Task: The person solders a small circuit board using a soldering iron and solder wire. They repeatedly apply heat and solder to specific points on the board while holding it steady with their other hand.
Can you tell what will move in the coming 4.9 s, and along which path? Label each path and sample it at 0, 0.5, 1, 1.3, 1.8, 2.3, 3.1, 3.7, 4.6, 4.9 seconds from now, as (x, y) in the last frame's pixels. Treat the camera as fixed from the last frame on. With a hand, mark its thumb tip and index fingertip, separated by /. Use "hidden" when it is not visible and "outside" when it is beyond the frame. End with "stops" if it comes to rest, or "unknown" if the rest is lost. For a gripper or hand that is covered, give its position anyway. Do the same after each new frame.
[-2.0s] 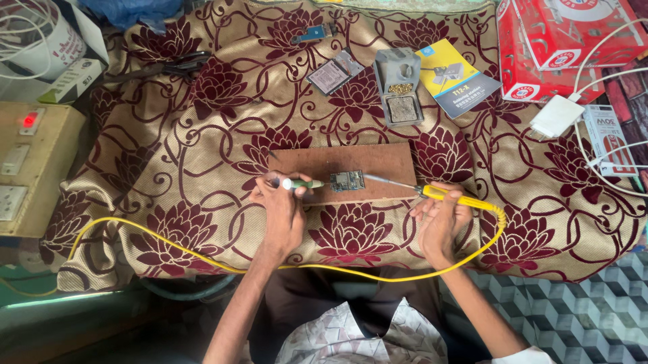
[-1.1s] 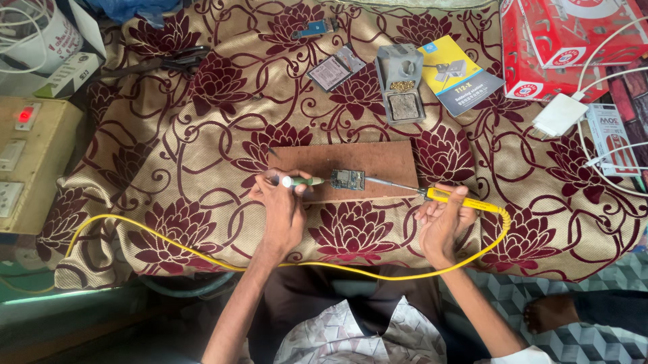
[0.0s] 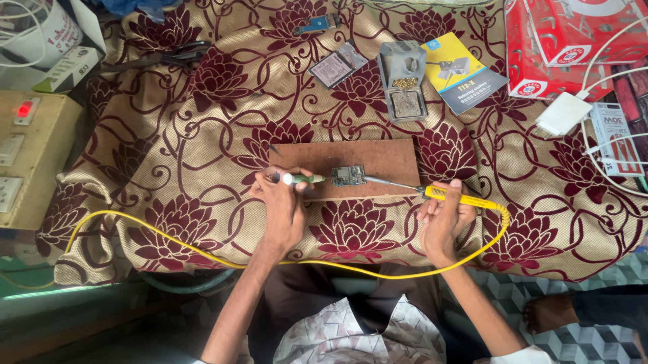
yellow soldering iron: (438, 193) (442, 197) (438, 196) (434, 194) (433, 194) (437, 194) (436, 194) (442, 195) (435, 194) (413, 173)
right hand: (456, 185)/(434, 189) (462, 193)/(445, 193) (456, 190)/(442, 191) (451, 187)/(439, 190) (447, 188)/(438, 191) (454, 186)/(441, 190) (455, 186)/(439, 192) (465, 186)/(444, 192) (447, 183)/(444, 200) (414, 162)/(419, 180)

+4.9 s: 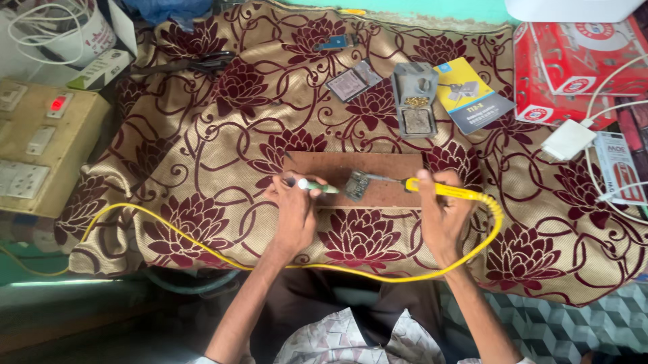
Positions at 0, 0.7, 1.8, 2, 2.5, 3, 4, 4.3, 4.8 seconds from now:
yellow soldering iron: (422, 186) (448, 207) (455, 224) (448, 221) (443, 216) (443, 217) (441, 212) stops
right hand: (423, 176)/(427, 194) (474, 193)/(454, 202) (467, 227)/(459, 220) (457, 222)/(452, 215) (452, 212)/(445, 211) (452, 214)/(447, 212) (449, 210)/(439, 206) stops

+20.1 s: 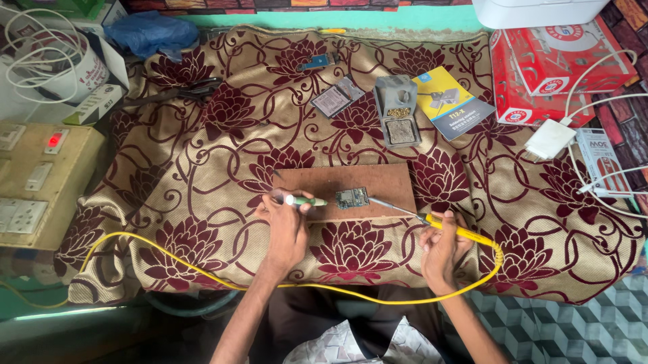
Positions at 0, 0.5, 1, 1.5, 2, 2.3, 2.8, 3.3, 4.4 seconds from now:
green solder wire tube with white cap: (302, 200) (302, 201) (304, 208) (319, 214) (312, 204) (313, 206) (314, 209) (318, 213) (319, 211)
left hand: (299, 214)/(310, 207) (301, 217)/(310, 205) (300, 215)/(312, 206) (314, 223)/(329, 211) (302, 216)/(317, 200) (303, 219)/(317, 200) (304, 220)/(317, 206) (311, 219)/(323, 206) (306, 224)/(323, 208)
right hand: (449, 214)/(434, 216) (445, 216)/(433, 221) (447, 213)/(431, 213) (438, 211)/(426, 216) (436, 216)/(429, 225) (435, 215)/(427, 222) (450, 213)/(435, 216) (455, 219)/(448, 220) (444, 218)/(436, 224)

